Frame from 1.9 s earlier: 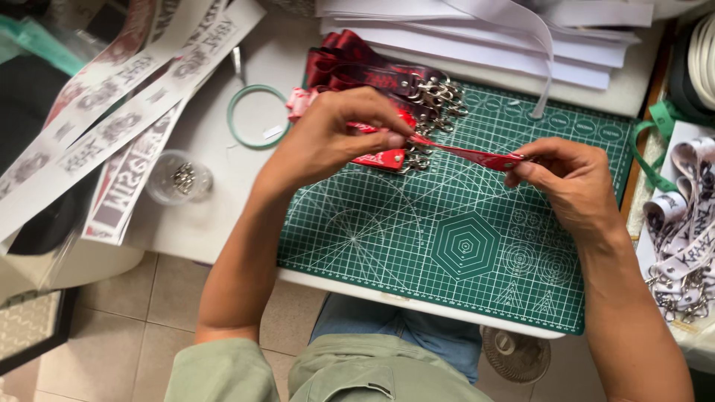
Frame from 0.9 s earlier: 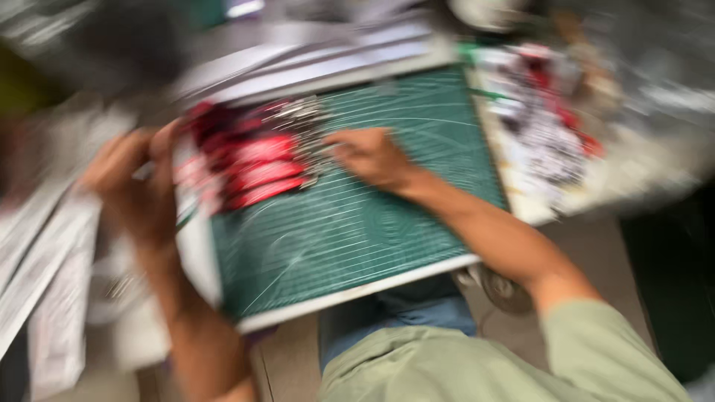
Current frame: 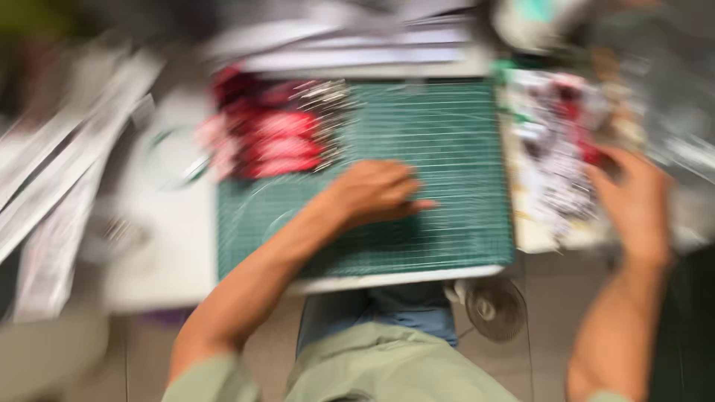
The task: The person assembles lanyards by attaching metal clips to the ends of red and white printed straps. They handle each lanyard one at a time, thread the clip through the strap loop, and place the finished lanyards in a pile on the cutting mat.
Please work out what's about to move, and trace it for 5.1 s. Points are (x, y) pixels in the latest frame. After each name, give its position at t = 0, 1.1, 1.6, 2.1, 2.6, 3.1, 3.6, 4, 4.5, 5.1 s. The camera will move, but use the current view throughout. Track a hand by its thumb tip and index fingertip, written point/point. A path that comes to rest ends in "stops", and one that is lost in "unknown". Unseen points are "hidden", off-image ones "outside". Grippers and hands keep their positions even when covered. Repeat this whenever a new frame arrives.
red printed lanyard: (575, 125) (368, 90) (358, 127) (361, 128) (364, 114) (365, 128) (369, 140) (369, 140) (349, 134) (354, 134)
left hand: (429, 208)/(401, 193) (359, 103)/(374, 100) (367, 132)/(371, 134) (373, 137)/(374, 139) (364, 125)/(364, 109) (365, 131)/(357, 133) (371, 141)/(361, 147) (372, 141)/(363, 146) (370, 132)/(369, 115) (376, 134)/(381, 134)
right hand: (586, 168)/(596, 150) (407, 103)/(416, 63) (385, 138)/(383, 100) (392, 120)/(387, 114) (395, 130)/(392, 118) (406, 143)/(398, 134) (395, 146)/(393, 130) (393, 144)/(393, 129) (403, 118)/(393, 111) (387, 126)/(385, 124)

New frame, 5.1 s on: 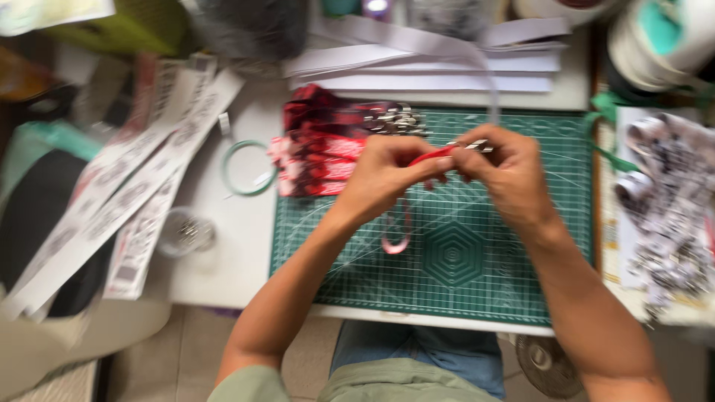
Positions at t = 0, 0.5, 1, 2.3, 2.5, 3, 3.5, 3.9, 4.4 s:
red printed lanyard: (422, 162) (434, 144) (380, 121) (337, 183) (338, 182) (323, 193) (324, 188) (345, 188) (316, 187)
left hand: (446, 162)/(450, 162) (441, 138)/(461, 128) (373, 75)/(371, 52) (347, 98)/(337, 100) (353, 101)/(348, 98) (359, 77)/(346, 74) (355, 57)/(334, 53) (409, 79)/(387, 69) (491, 169)/(469, 158)
right hand: (458, 153)/(455, 150) (499, 122)/(508, 122) (480, 116)/(478, 110) (371, 208)/(363, 189) (378, 211)/(375, 197) (390, 202)/(383, 185) (406, 154)/(405, 146) (411, 157)/(416, 142) (485, 89)/(490, 82)

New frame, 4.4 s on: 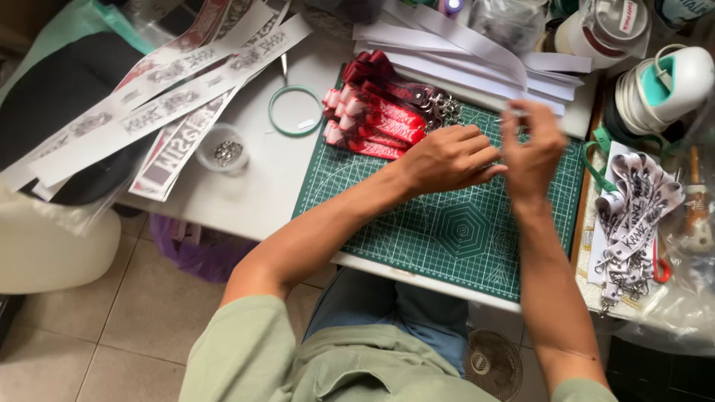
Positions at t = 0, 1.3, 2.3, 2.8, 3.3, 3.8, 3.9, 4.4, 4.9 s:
white printed lanyard: hidden (611, 228) (618, 224) (568, 196) (431, 91) (427, 96) (427, 97) (427, 103) (439, 98)
left hand: (503, 172)/(486, 159) (460, 169)/(454, 158) (463, 168)/(454, 157) (487, 180)/(492, 188) (452, 80)/(447, 101) (425, 79)/(417, 109) (422, 83)/(417, 110) (423, 85)/(420, 82) (430, 102)/(432, 79)
right hand: (508, 108)/(513, 103) (661, 295)/(672, 287) (596, 247)/(624, 239) (560, 202)/(586, 176) (483, 106)/(475, 95) (486, 130)/(479, 119) (485, 132)/(479, 121) (482, 141)/(480, 133) (497, 130)/(506, 129)

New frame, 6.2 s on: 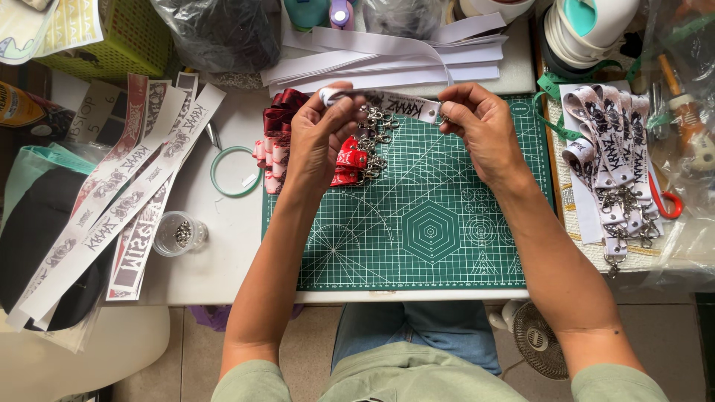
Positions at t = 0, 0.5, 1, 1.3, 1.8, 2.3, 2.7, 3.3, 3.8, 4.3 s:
white printed lanyard: (382, 103) (380, 100) (379, 99) (370, 102) (338, 121) (321, 118) (325, 123) (314, 189) stops
left hand: (347, 101)/(349, 83) (330, 88)/(335, 101) (330, 88)/(335, 101) (325, 95)/(327, 92) (297, 104)/(293, 103) (279, 107)/(272, 104) (284, 99)/(285, 86) (265, 191)/(244, 175) (330, 226)/(303, 198) (312, 222)/(298, 210)
right hand: (446, 106)/(440, 98) (445, 107)/(439, 100) (446, 108)/(440, 100) (433, 116)/(430, 108) (398, 137)/(392, 122) (383, 132)/(379, 120) (385, 146)/(378, 139) (371, 171)/(372, 162) (367, 187)/(367, 162) (584, 153)/(589, 139)

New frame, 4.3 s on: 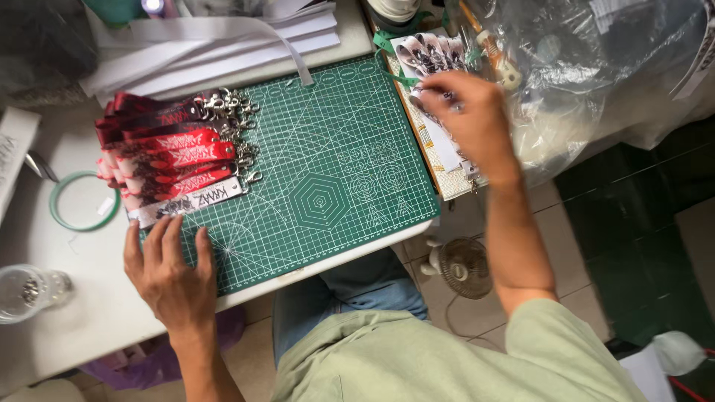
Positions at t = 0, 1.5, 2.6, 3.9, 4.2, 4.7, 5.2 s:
white printed lanyard: hidden (273, 216) (274, 228) (298, 207) (296, 211) (256, 226) (188, 198)
left hand: (201, 233)/(179, 225) (271, 221)/(281, 224) (273, 224)/(269, 205) (254, 230)/(259, 217) (249, 228)/(259, 226) (210, 236)/(210, 241) (141, 205)/(132, 230)
right hand: (420, 96)/(421, 83) (340, 205)/(331, 201) (346, 200)/(341, 194) (370, 175)/(366, 167) (368, 177)/(363, 173) (325, 206)/(318, 198) (259, 170)/(254, 154)

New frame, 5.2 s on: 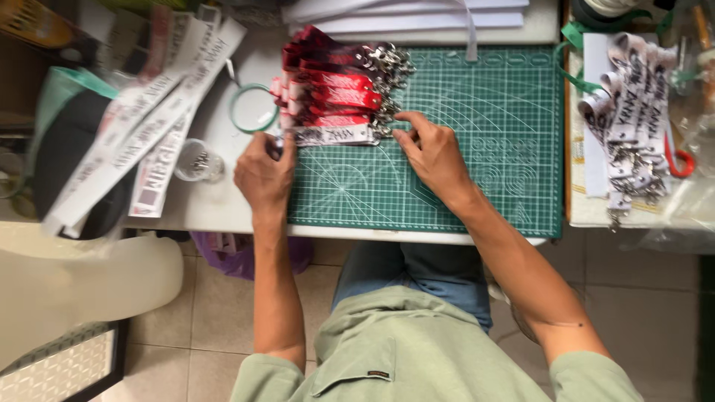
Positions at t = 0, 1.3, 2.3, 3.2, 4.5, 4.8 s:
white printed lanyard: hidden (552, 122) (396, 178) (390, 192) (404, 183) (336, 140)
left hand: (290, 128)/(276, 146) (337, 184)/(352, 172) (394, 184)/(408, 186) (392, 187)/(400, 191) (353, 178)/(350, 171) (284, 134)/(280, 128)
right hand: (393, 132)/(394, 115) (549, 150)/(575, 128) (452, 185)/(447, 176) (447, 199)/(444, 186) (455, 185)/(452, 174) (394, 142)/(391, 132)

